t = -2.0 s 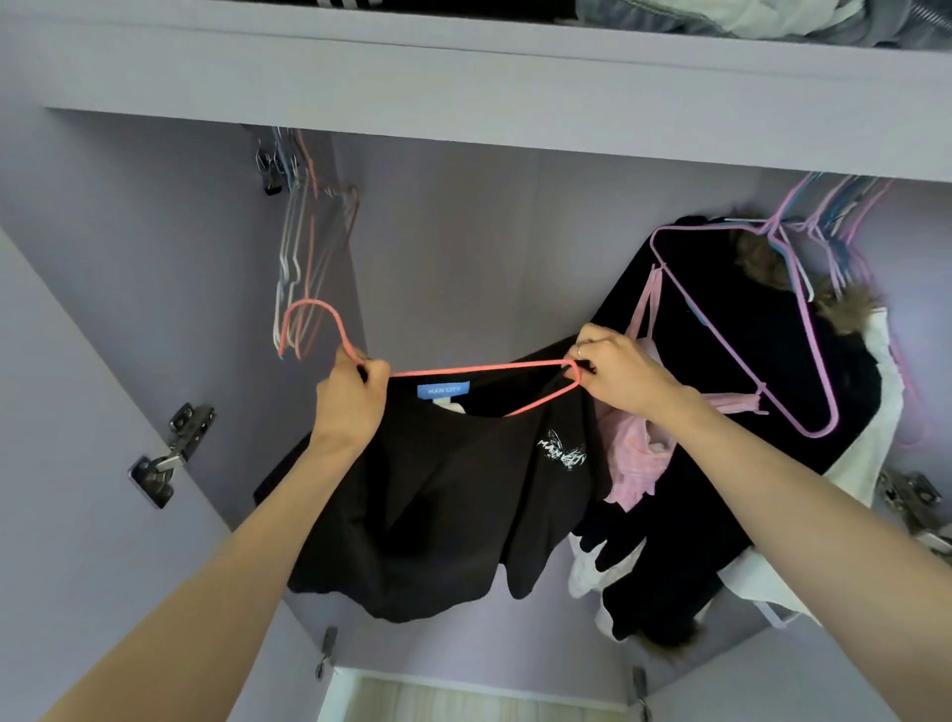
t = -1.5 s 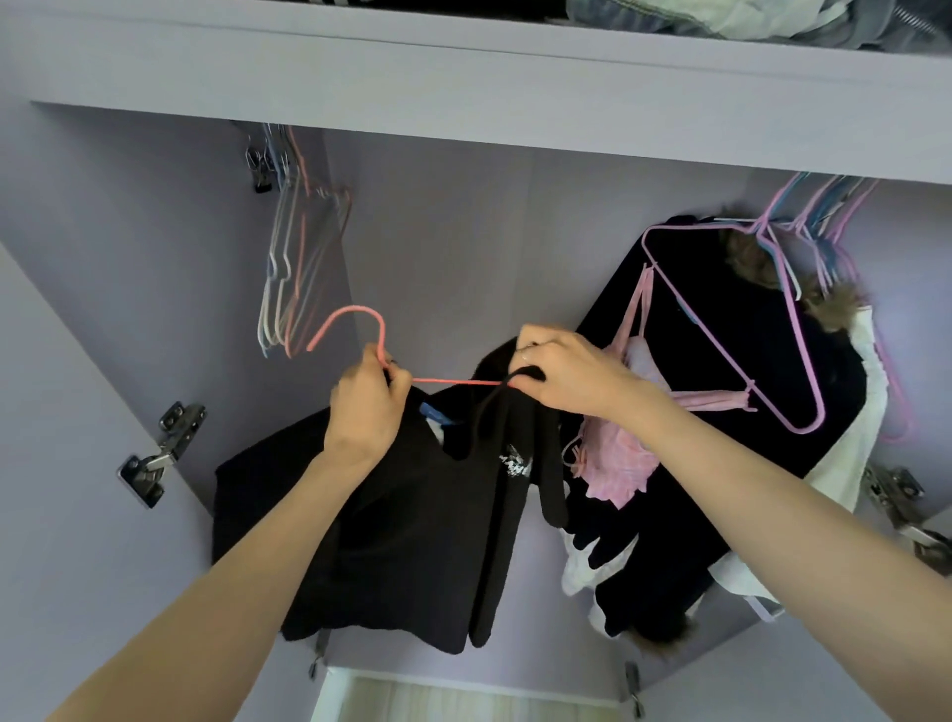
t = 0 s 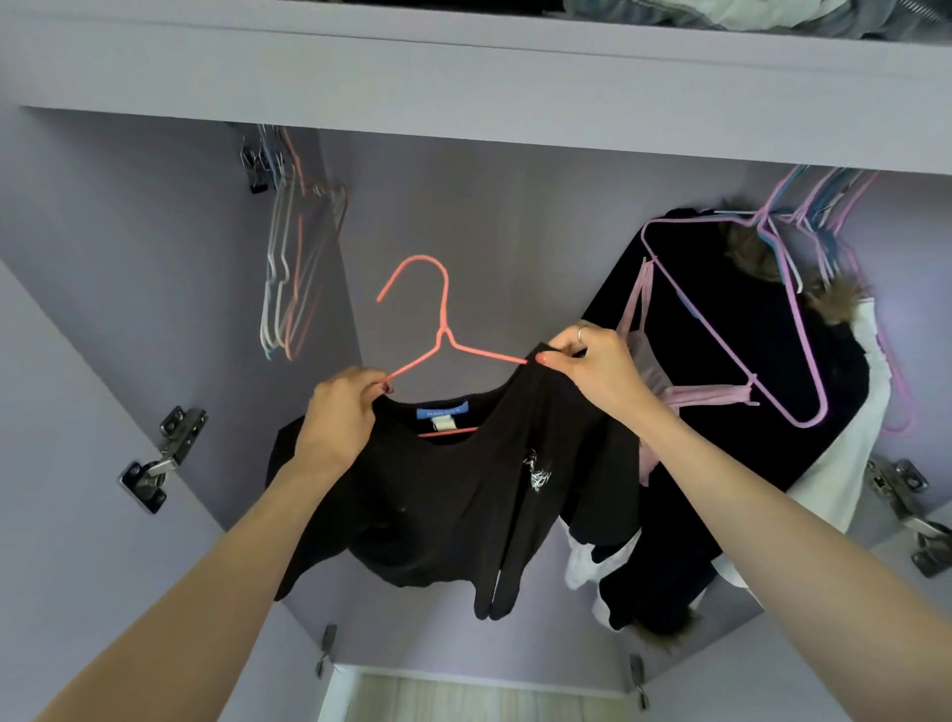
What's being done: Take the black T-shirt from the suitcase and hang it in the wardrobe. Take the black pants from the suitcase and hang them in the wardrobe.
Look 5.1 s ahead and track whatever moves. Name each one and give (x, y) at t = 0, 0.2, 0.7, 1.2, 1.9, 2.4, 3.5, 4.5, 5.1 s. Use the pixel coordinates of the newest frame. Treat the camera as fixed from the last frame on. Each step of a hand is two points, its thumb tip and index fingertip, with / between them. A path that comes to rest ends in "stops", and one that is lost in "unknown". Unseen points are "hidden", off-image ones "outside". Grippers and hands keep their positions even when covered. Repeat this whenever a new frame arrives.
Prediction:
black T-shirt: (454, 499) (433, 504) (450, 503) (472, 493) (541, 463) (629, 388) (661, 398) stops
coral hanger: (445, 357) (446, 355) (465, 342) (475, 333) (566, 281) (731, 212) (748, 236) stops
left hand: (371, 385)/(383, 385) (363, 380)/(376, 380) (386, 370)/(386, 352) (379, 349)/(390, 343) (442, 302)/(468, 256) (519, 213)/(573, 105) (573, 464)/(580, 409) outside outside
right hand: (539, 356)/(543, 357) (524, 367)/(533, 372) (535, 358)/(546, 362) (561, 367)/(567, 366) (686, 323)/(695, 334) (766, 272)/(761, 286) (751, 485)/(757, 454) outside outside

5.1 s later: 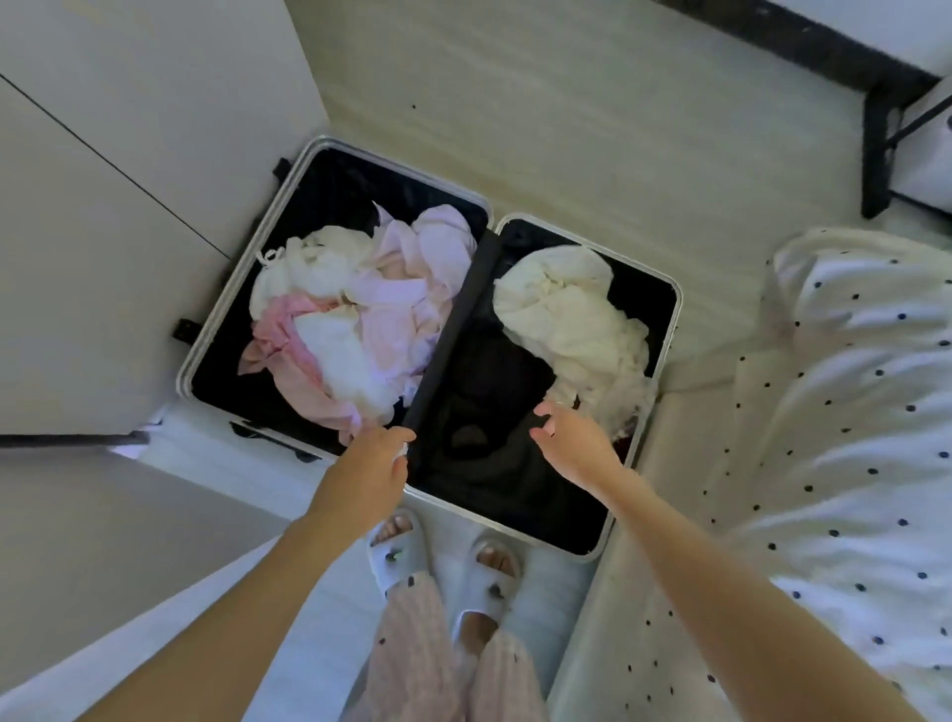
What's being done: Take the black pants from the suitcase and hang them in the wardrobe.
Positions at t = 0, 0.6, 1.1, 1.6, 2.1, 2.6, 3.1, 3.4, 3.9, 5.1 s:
black strappy garment: (491, 424) (491, 424) (484, 415) (488, 453) (348, 704) outside hidden hidden hidden hidden
left hand: (398, 451)/(411, 427) (425, 418)/(419, 383) (419, 415)/(421, 390) (367, 451)/(380, 400) unknown
right hand: (533, 426)/(535, 407) (468, 409)/(467, 387) (505, 375)/(495, 379) (476, 404)/(510, 416) unknown

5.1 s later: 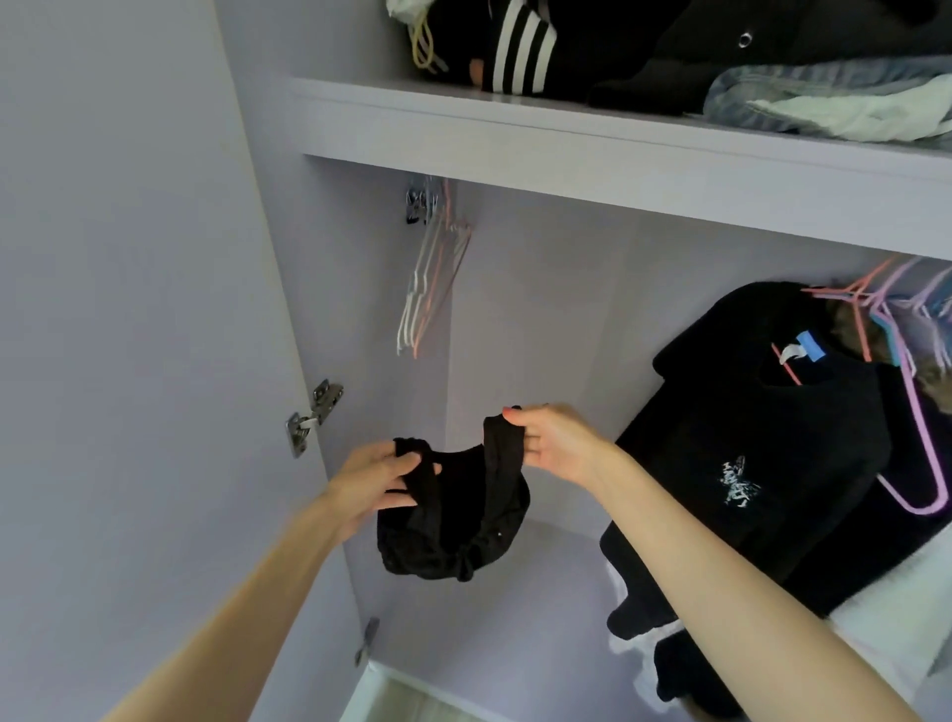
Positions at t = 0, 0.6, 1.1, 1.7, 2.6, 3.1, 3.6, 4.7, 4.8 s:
black strappy garment: (454, 514) (371, 508) (337, 493) (372, 504) (401, 583) (379, 592) (451, 574) (468, 542) (477, 558)
light pink hanger: (440, 268) (440, 268) (443, 267) (512, 269) (584, 541) (556, 556) (553, 544) (559, 505) (554, 493)
left hand: (422, 457)/(434, 450) (386, 408)/(391, 409) (355, 402)/(362, 401) (381, 403)/(395, 409) (411, 466)/(423, 466) (410, 472)/(422, 481) (408, 554)/(462, 459) (412, 495)/(419, 502) (420, 506)/(426, 515)
right hand: (497, 417)/(495, 418) (426, 342)/(422, 343) (426, 293)/(421, 300) (515, 298)/(497, 284) (599, 469)/(569, 484) (556, 479)/(554, 526) (563, 463)/(545, 495) (610, 439)/(596, 451) (624, 440)/(624, 454)

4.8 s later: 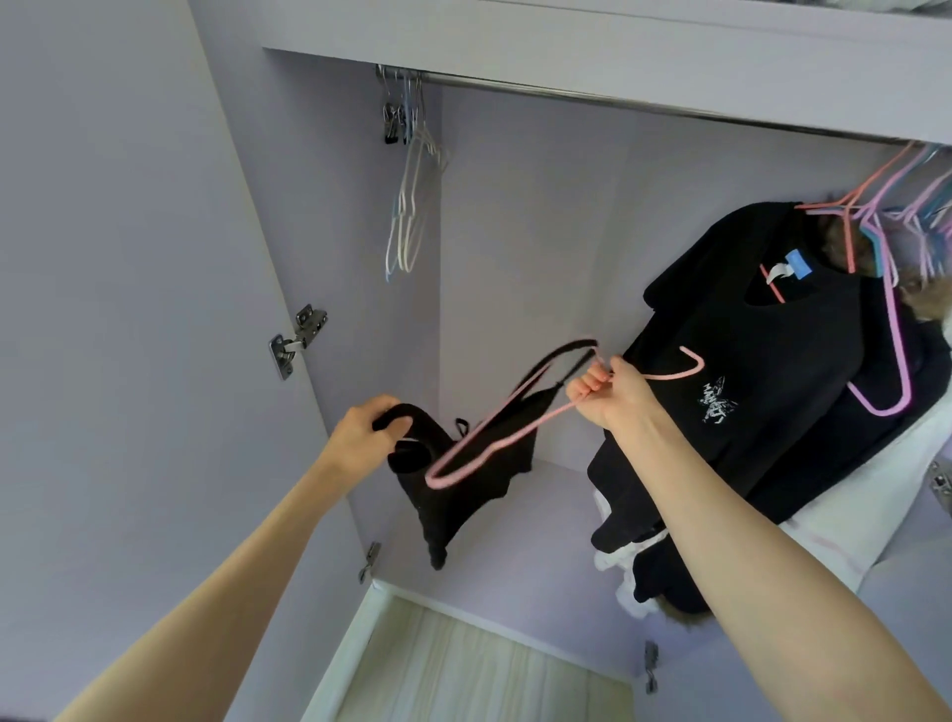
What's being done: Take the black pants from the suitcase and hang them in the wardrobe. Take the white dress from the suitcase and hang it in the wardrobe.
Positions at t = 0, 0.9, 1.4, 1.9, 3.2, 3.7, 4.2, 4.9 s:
black strappy garment: (461, 469) (486, 467) (556, 461) (660, 434) (707, 358) stops
light pink hanger: (535, 409) (506, 385) (585, 355) (730, 343) (812, 271) stops
left hand: (405, 421)/(410, 427) (473, 442)/(481, 445) (536, 419)/(553, 412) (647, 338)/(657, 306) (678, 205)/(749, 74) (670, 396)/(681, 358) outside outside
right hand: (606, 359)/(605, 370) (531, 314)/(529, 316) (584, 316)/(560, 340) (755, 337)/(731, 332) (854, 289)/(840, 289) (868, 428)/(861, 412) outside unknown

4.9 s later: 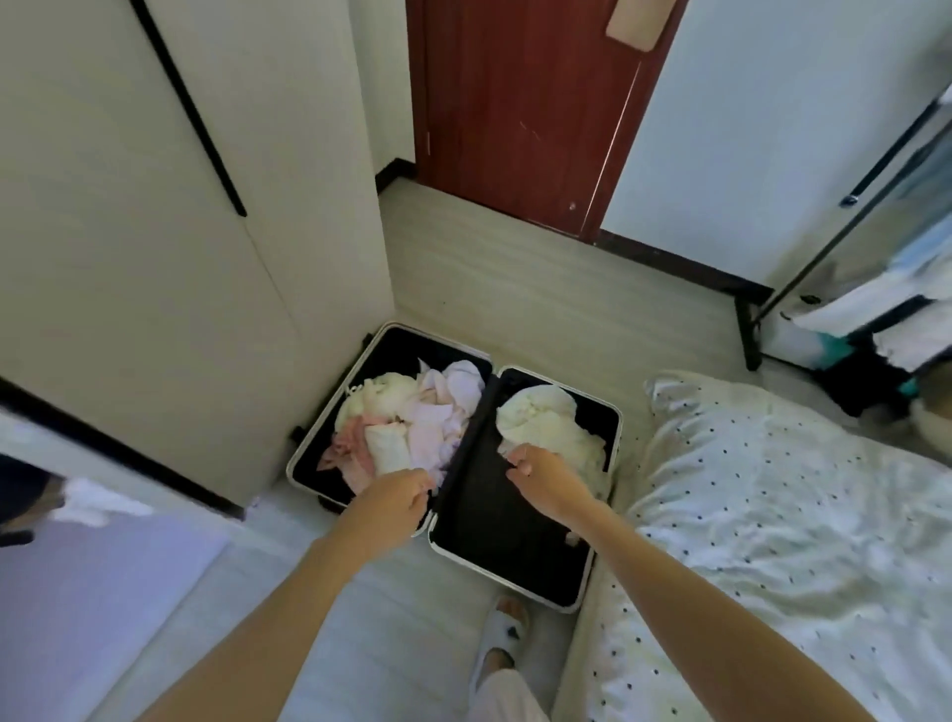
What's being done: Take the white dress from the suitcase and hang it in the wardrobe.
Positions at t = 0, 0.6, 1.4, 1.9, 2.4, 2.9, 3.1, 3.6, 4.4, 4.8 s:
white lace dress: (553, 435) (553, 435) (543, 435) (532, 414) (538, 379) (407, 478) (233, 659) outside outside outside
left hand: (420, 493)/(430, 489) (485, 429)/(490, 424) (472, 450)/(476, 440) (487, 411)/(490, 396) (451, 362)/(441, 331) (323, 480)/(326, 427) (111, 616)/(114, 561) outside unknown
right hand: (511, 468)/(508, 460) (561, 434)/(564, 425) (547, 439)/(547, 436) (547, 379)/(540, 396) (511, 296)/(520, 316) (343, 373)/(359, 357) (91, 542)/(174, 502) unknown

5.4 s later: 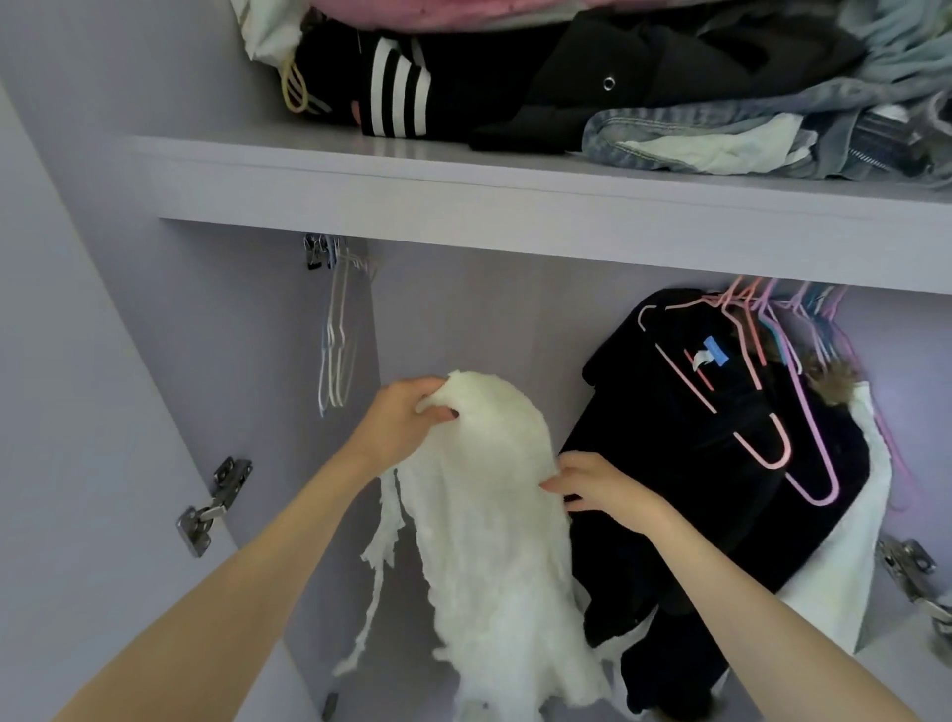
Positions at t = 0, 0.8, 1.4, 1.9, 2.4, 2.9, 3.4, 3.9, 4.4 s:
white lace dress: (491, 536) (475, 545) (513, 546) (526, 554) (521, 566) (514, 602) (470, 619) (480, 655) (482, 662)
left hand: (455, 408)/(462, 405) (473, 438)/(472, 433) (470, 458)/(444, 467) (426, 507)/(413, 515) (398, 526)/(407, 523) (391, 464)/(394, 476) (386, 451)/(401, 484) (397, 531)/(401, 526) (400, 625)/(417, 621)
right hand: (534, 483)/(534, 479) (496, 422)/(485, 432) (535, 402)/(558, 434) (563, 374)/(549, 407) (573, 387)/(561, 419) (565, 409)/(569, 444) (538, 445)/(529, 444) (503, 458)/(494, 465) (505, 475)/(499, 487)

